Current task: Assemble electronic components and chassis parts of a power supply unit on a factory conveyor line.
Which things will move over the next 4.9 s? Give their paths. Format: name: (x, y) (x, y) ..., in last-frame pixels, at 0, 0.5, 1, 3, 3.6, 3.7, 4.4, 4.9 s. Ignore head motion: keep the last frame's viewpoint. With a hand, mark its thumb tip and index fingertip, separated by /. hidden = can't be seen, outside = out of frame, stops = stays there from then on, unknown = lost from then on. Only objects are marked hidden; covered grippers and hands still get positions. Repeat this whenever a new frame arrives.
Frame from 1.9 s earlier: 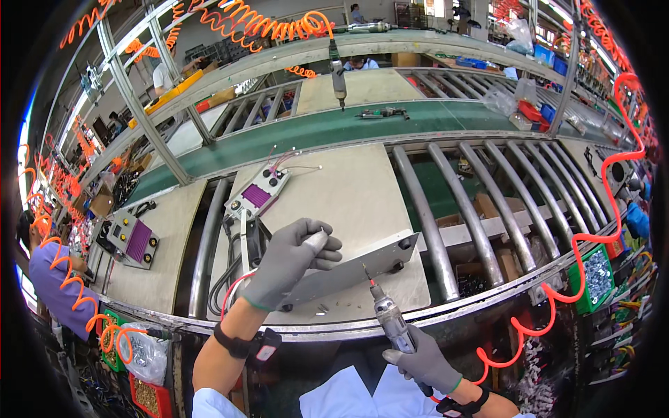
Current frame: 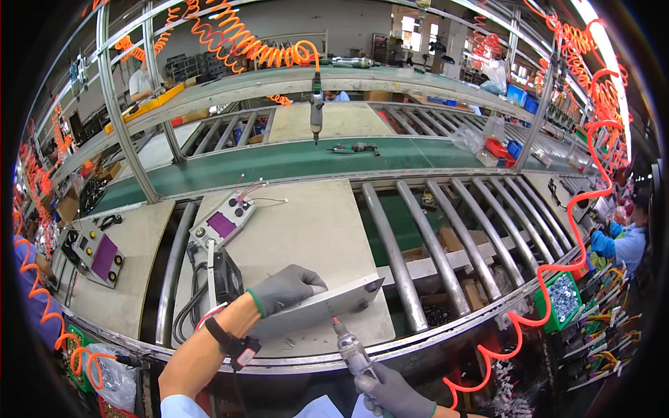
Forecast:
silver pneumatic screwdriver: (355, 358) (345, 357) (370, 372) (341, 386) (302, 376) (302, 375) (292, 376) (290, 377)
grey metal chassis with fan: (316, 308) (304, 311) (291, 317) (291, 317) (291, 317) (291, 317) (294, 312) (293, 312)
left hand: (325, 293)/(324, 295) (319, 292)/(318, 292) (322, 346)/(321, 341) (286, 353)/(285, 348) (243, 308)/(247, 308) (251, 300)/(253, 303) (266, 307)/(266, 308) (262, 308)/(254, 312)
right hand: (359, 379)/(358, 380) (344, 379)/(349, 379) (368, 396)/(372, 388) (342, 411)/(348, 403) (303, 404)/(310, 398) (301, 403)/(309, 398) (297, 401)/(300, 401) (293, 399)/(297, 403)

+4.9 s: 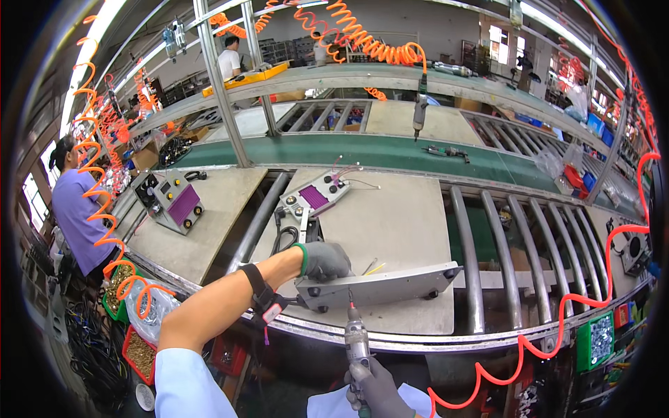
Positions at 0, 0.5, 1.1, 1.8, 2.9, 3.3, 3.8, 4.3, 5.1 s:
silver pneumatic screwdriver: (358, 345) (383, 366) (408, 367) (389, 378) (415, 348) (413, 345) (411, 351) (405, 359) (402, 359)
grey metal chassis with fan: (374, 287) (380, 290) (380, 290) (380, 290) (380, 290) (380, 290) (380, 290) (382, 304) (381, 306)
left hand: (347, 278)/(338, 281) (366, 274)/(365, 271) (385, 311)/(381, 314) (359, 332)/(366, 338) (395, 265)/(395, 263) (408, 246)/(401, 252) (390, 295)/(392, 296) (385, 303)/(391, 306) (386, 303)/(385, 304)
right hand: (354, 367)/(354, 373) (379, 388)/(382, 383) (405, 390)/(407, 384) (393, 401)/(393, 397) (411, 365)/(413, 368) (409, 364)/(409, 366) (405, 371)/(408, 372) (399, 379)/(403, 377) (400, 376)/(400, 378)

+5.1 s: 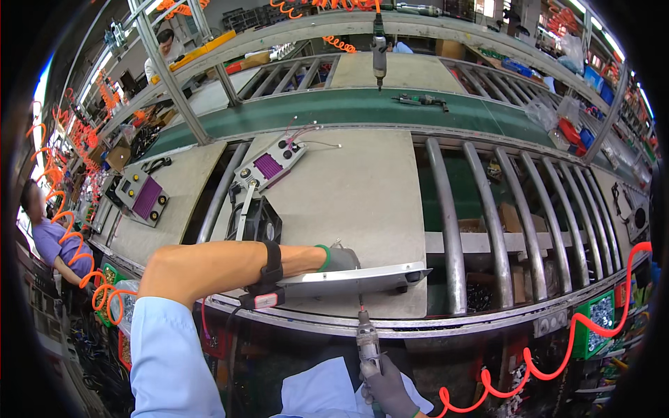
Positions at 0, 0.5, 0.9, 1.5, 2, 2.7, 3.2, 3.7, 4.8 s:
silver pneumatic screwdriver: (368, 345) (370, 335) (367, 323) (343, 356) (338, 362) (341, 342) (333, 337) (328, 333) (315, 335)
grey metal chassis with fan: (345, 282) (329, 264) stops
left hand: (352, 277)/(354, 278) (336, 243)/(338, 242) (322, 301)/(318, 300) (310, 296)/(317, 299) (303, 304)/(304, 314) (305, 303)/(304, 297) (295, 236)/(295, 238) (308, 259)/(303, 251) (304, 262)/(302, 257)
right hand: (366, 365)/(367, 366) (364, 359)/(367, 359) (360, 348)/(366, 348) (339, 384)/(351, 374) (333, 388)/(345, 376) (336, 366)/(344, 362) (326, 358)/(334, 355) (322, 355)/(330, 354) (310, 355)/(313, 359)

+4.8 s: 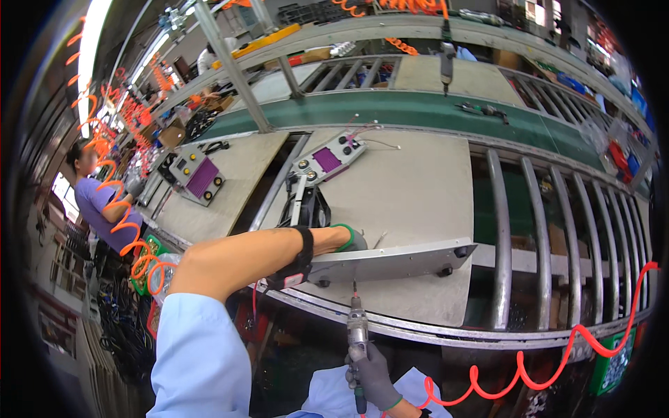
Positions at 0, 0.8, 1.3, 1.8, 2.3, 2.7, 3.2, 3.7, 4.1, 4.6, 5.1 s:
silver pneumatic screwdriver: (358, 331) (392, 347) (412, 350) (412, 344) (411, 359) (411, 370) (446, 353) (463, 320) (472, 321) (473, 325) (458, 334)
grey metal chassis with fan: (385, 262) (378, 262) (327, 259) (314, 256) stops
purple and grey front panel with wires: (328, 159) (328, 159) (328, 159) (315, 151) (354, 161) (436, 188) (461, 196) (440, 280) (431, 291) (438, 293) (443, 302)
left hand: (357, 259)/(355, 253) (374, 248)/(365, 235) (307, 261)/(314, 241) (309, 174)/(299, 173) (356, 172)/(345, 169) (429, 203)/(418, 192) (473, 212)/(458, 211) (438, 273)/(434, 287) (426, 285)/(425, 295) (433, 276)/(443, 287) (438, 279)/(452, 285)
right hand: (349, 350)/(350, 355) (386, 367)/(390, 366) (411, 364)/(406, 370) (418, 384)/(423, 358) (411, 387)/(417, 365) (405, 393)/(415, 374) (434, 377)/(439, 370) (443, 351)/(448, 341) (445, 366)/(459, 348) (446, 368)/(468, 341) (439, 372)/(465, 349)

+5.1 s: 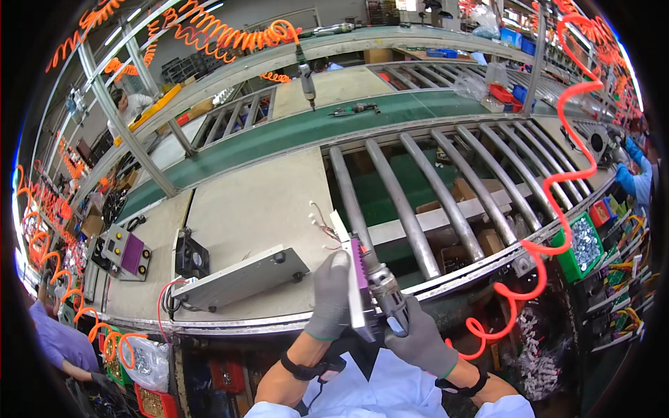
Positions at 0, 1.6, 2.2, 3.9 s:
silver pneumatic screwdriver: (387, 293) (416, 288) (370, 313) (429, 299)
purple and grey front panel with wires: (354, 271) (329, 222) (285, 225) (296, 209)
left hand: (340, 254)/(357, 255) (329, 210)/(333, 217) (280, 212)/(285, 222) (381, 314)/(379, 298)
right hand: (389, 330)/(400, 302) (412, 327)/(418, 309) (373, 346)/(381, 330) (464, 304)/(445, 286)

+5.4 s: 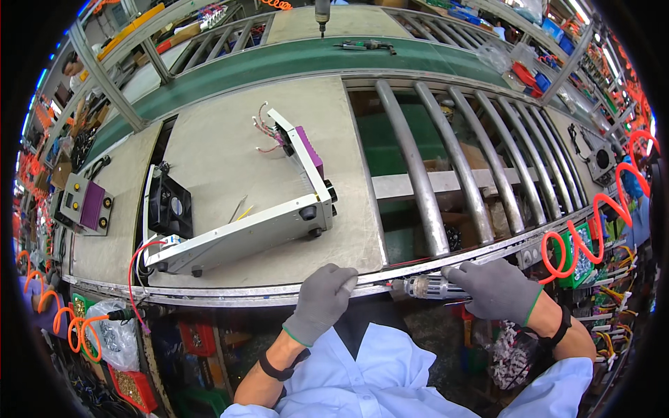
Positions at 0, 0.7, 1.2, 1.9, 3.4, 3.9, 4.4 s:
silver pneumatic screwdriver: (433, 287) (433, 289) (397, 303) (365, 281) (352, 280) (362, 298) (364, 306)
grey metal chassis with fan: (238, 236) (238, 236) (238, 236) (238, 236) (226, 247) (230, 240) (230, 240)
left hand: (352, 281)/(354, 274) (361, 280)/(362, 268) (328, 260)/(338, 260) (275, 174)/(269, 179) (310, 179)/(298, 183) (286, 214)/(289, 217) (313, 242)/(327, 237)
right hand: (473, 299)/(456, 276) (472, 307)/(454, 275) (411, 337)/(408, 296) (362, 321)/(370, 296) (342, 317)/(356, 305) (357, 336)/(368, 316) (362, 347)/(372, 307)

